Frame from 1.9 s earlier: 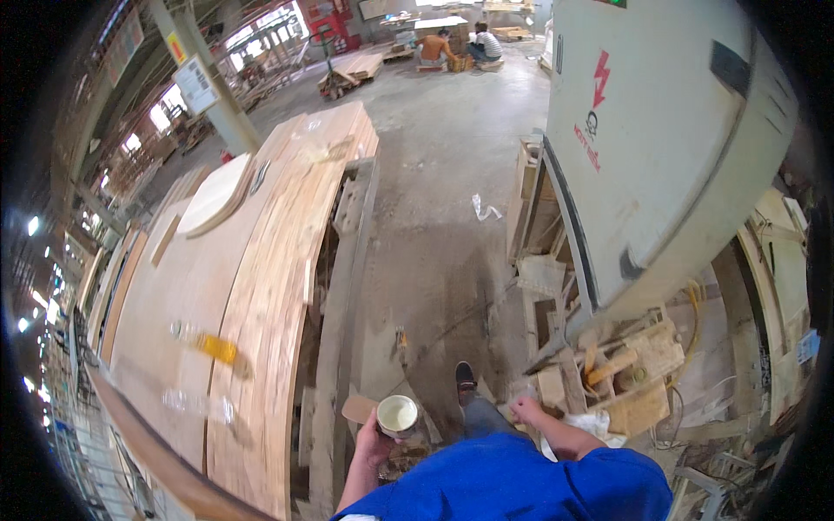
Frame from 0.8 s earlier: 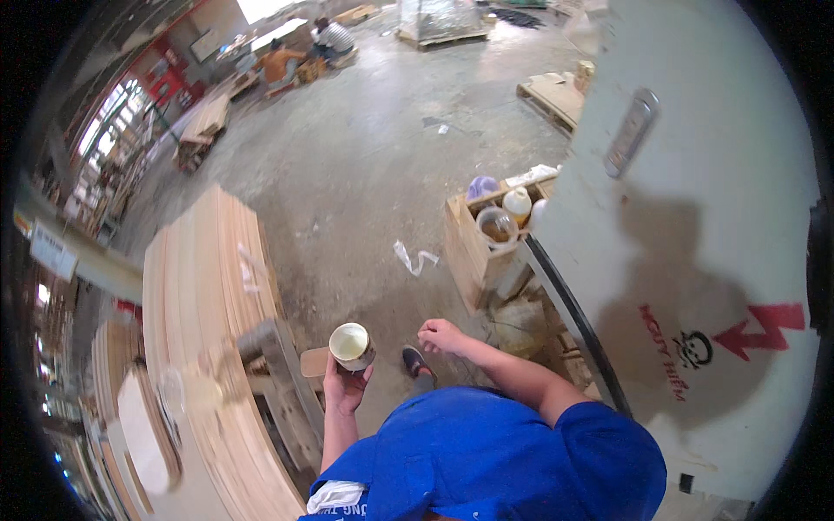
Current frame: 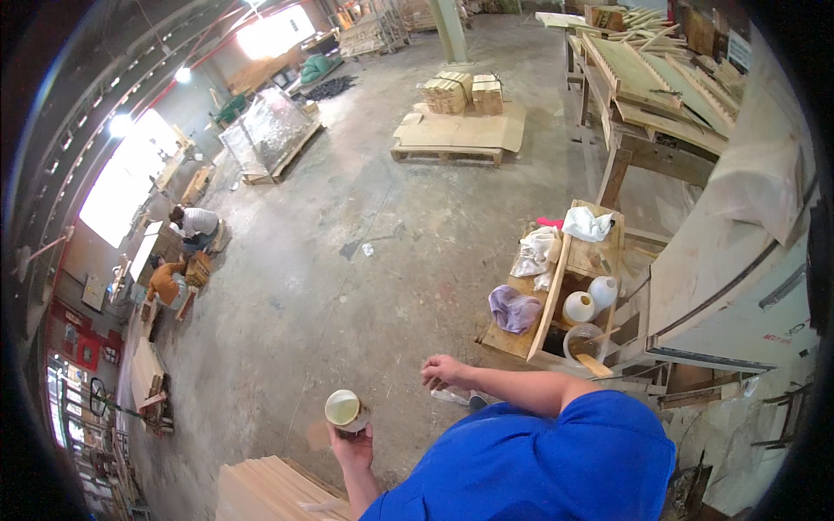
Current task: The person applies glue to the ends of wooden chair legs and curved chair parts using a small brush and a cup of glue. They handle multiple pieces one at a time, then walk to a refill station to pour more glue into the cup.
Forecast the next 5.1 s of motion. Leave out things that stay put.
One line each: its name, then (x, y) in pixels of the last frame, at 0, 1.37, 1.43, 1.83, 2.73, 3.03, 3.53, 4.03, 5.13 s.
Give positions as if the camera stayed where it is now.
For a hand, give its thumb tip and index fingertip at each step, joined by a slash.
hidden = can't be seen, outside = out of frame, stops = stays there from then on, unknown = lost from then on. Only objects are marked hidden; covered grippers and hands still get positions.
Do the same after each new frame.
small glue cup: (345, 412) (433, 210) (441, 208) (466, 196) (509, 163) (505, 153) (501, 148) (500, 141) (493, 141)
flat brown sandpaper piece: (319, 435) (410, 190) (419, 187) (451, 171) (514, 139) (512, 133) (504, 132) (503, 126) (505, 123)
plastic bottle of amber glue: (577, 309) (582, 313) (583, 314) (577, 287) (525, 176) (510, 137) (505, 113) (511, 109) (509, 147)
left hand: (327, 420)/(341, 408) (418, 195)/(430, 204) (427, 193)/(438, 204) (457, 177)/(465, 191) (512, 144)/(516, 160) (509, 136)/(513, 153) (502, 134)/(507, 148) (501, 127)/(506, 140) (499, 125)/(503, 140)
right hand: (418, 372)/(419, 374) (570, 307)/(583, 335) (572, 307)/(585, 336) (566, 282)/(592, 303) (507, 168)/(543, 166) (487, 136)/(526, 121) (484, 102)/(512, 99) (493, 97)/(511, 92) (489, 128)/(507, 119)

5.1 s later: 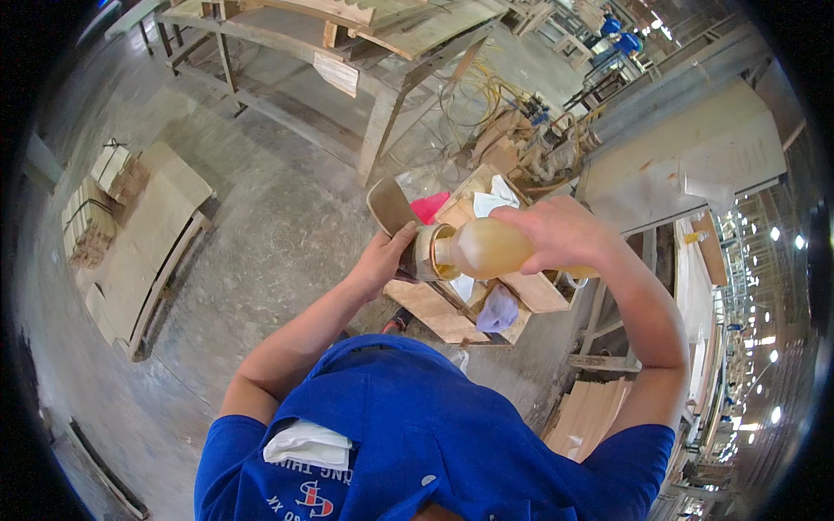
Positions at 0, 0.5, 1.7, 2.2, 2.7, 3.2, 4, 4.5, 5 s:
small glue cup: (433, 253) (463, 249) (443, 217) (428, 212) (400, 209) (438, 195) (421, 203) stops
flat brown sandpaper piece: (390, 206) (451, 217) (424, 184) (404, 180) (369, 183) (405, 162) (380, 181) stops
plastic bottle of amber glue: (502, 249) (513, 290) (555, 269) stops
translucent white plastic bottle: (550, 238) (550, 238) (550, 238) (550, 241) (571, 230) (601, 209) (479, 206) (481, 194) (483, 195)
left hand: (412, 223)/(423, 234) (456, 235)/(441, 240) (436, 196)/(446, 207) (418, 190)/(430, 200) (383, 193)/(399, 201) (423, 174)/(439, 185) (397, 188)/(412, 196) stops
right hand: (533, 269)/(503, 224) (530, 309)/(497, 276) (543, 266)/(570, 274) (535, 233)/(564, 249) (559, 229)/(589, 232) (588, 211)/(625, 207) (487, 235)/(485, 180) (488, 224)/(489, 167) (490, 226)/(492, 169)

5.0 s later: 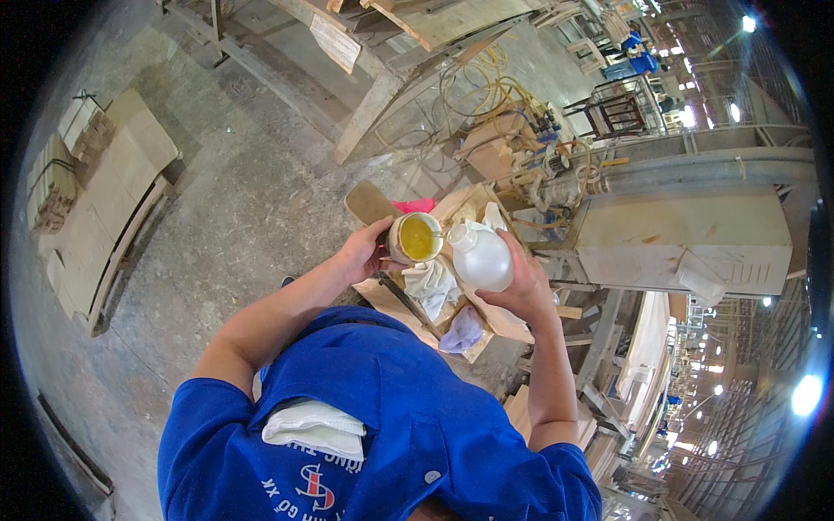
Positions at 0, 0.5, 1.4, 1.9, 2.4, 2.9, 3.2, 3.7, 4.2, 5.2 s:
small glue cup: (414, 238) (417, 235) (421, 224) (421, 223) (440, 229) (457, 248) (442, 262) (436, 255) (433, 237) (434, 232)
flat brown sandpaper piece: (369, 204) (367, 204) (369, 207) (373, 206) (395, 208) (416, 214) (404, 229) (394, 221) (379, 214) (385, 219)
translucent white plastic bottle: (485, 262) (475, 270) (451, 282) (446, 287) (450, 296) (488, 303) (496, 305) (483, 289) (470, 284) (459, 293)
left hand: (389, 217)/(406, 227) (391, 216)/(410, 223) (391, 213)/(395, 203) (394, 211)/(397, 203) (418, 218)/(417, 213) (440, 226)/(445, 232) (424, 242)/(430, 250) (413, 235)/(419, 239) (403, 223)/(416, 227) (404, 222)/(409, 215)
right hand: (484, 293)/(502, 231) (459, 297)/(493, 238) (443, 307)/(469, 252) (441, 314)/(460, 257) (445, 325)/(456, 272) (489, 326)/(486, 276) (495, 329)/(499, 280) (482, 317)/(488, 260) (463, 310)/(476, 254) (451, 316)/(467, 263)

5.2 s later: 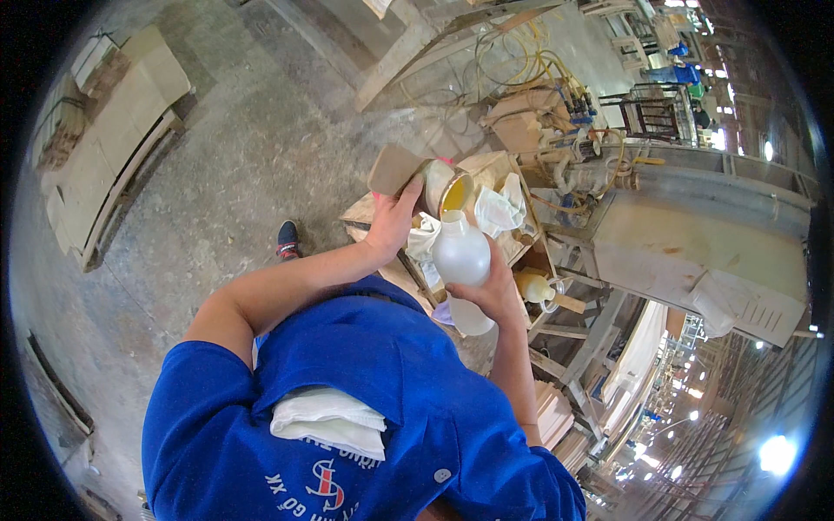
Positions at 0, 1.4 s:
small glue cup: (447, 193) (367, 200)
flat brown sandpaper piece: (395, 171) (333, 181)
translucent white plastic bottle: (464, 264) (564, 253)
left hand: (416, 177)/(422, 170) (355, 195)/(374, 187)
right hand: (451, 289)/(478, 234) (558, 250)/(582, 263)

